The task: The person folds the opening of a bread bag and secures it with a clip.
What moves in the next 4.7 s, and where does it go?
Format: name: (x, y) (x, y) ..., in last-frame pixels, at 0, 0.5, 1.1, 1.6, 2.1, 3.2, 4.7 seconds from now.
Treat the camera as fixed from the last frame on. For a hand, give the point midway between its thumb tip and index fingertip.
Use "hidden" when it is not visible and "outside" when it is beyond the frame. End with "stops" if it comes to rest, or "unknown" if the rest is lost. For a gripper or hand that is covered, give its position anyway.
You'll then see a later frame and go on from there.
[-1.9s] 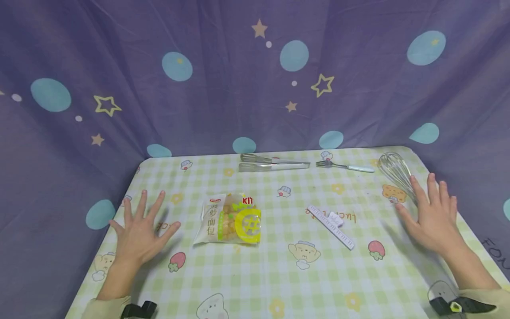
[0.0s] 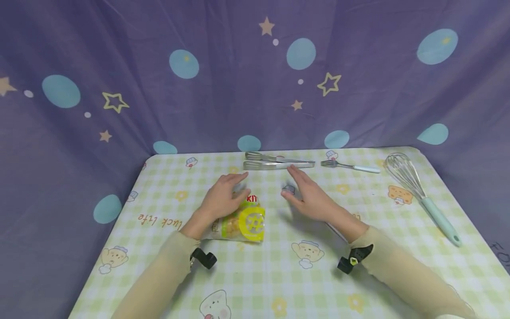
left hand: (243, 182) (248, 186) (244, 190) (239, 190) (235, 192) (239, 200) (232, 195)
right hand: (279, 179) (254, 194) (251, 200) (254, 199) (253, 203) (251, 206) (248, 205)

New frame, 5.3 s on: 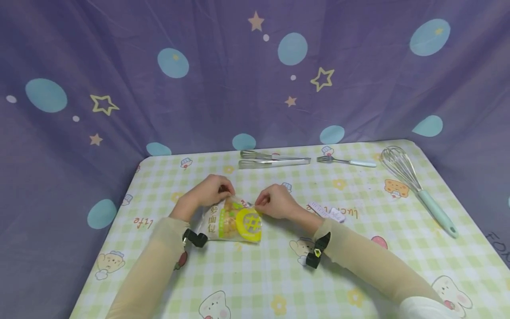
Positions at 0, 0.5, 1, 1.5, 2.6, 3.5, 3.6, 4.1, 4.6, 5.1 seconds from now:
lilac bag clip: (331, 220) (331, 220) (331, 220) (331, 220) (333, 222) (336, 202) (335, 199) (327, 187) (318, 185) (305, 189)
right hand: (249, 207) (266, 192) (300, 182) (325, 190) (329, 212) (332, 193) (330, 189) (321, 180) (310, 177) (296, 181)

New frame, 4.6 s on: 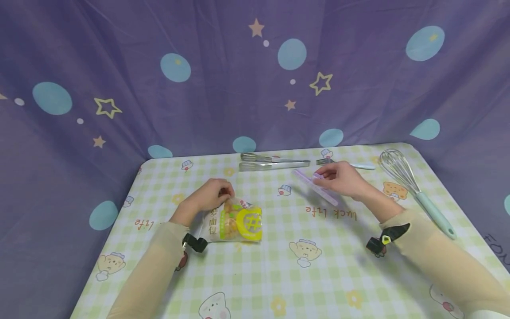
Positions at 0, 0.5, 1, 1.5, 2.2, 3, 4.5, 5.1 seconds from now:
lilac bag clip: (317, 186) (304, 191) (291, 198) (283, 204) (277, 211) (273, 214) (269, 216) (268, 215)
left hand: (226, 196) (225, 197) (226, 197) (226, 197) (226, 197) (226, 197) (217, 223) (220, 221)
right hand: (309, 179) (295, 183) (282, 191) (272, 196) (267, 202) (265, 205) (263, 209) (262, 208)

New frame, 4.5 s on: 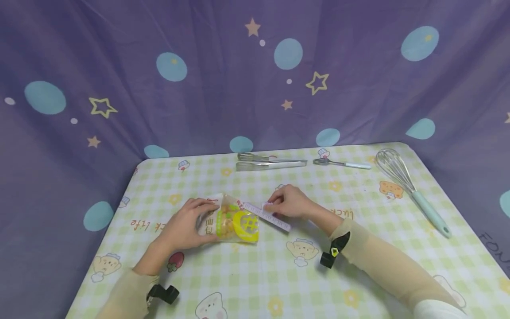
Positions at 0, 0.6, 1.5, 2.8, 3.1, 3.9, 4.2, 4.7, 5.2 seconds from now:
lilac bag clip: (266, 215) (265, 215) (257, 213) (252, 210) (250, 209) (245, 207) (243, 207) (241, 205) (239, 203)
right hand: (260, 209) (259, 208) (252, 206) (246, 203) (245, 202) (239, 199) (238, 199) (236, 197) (233, 196)

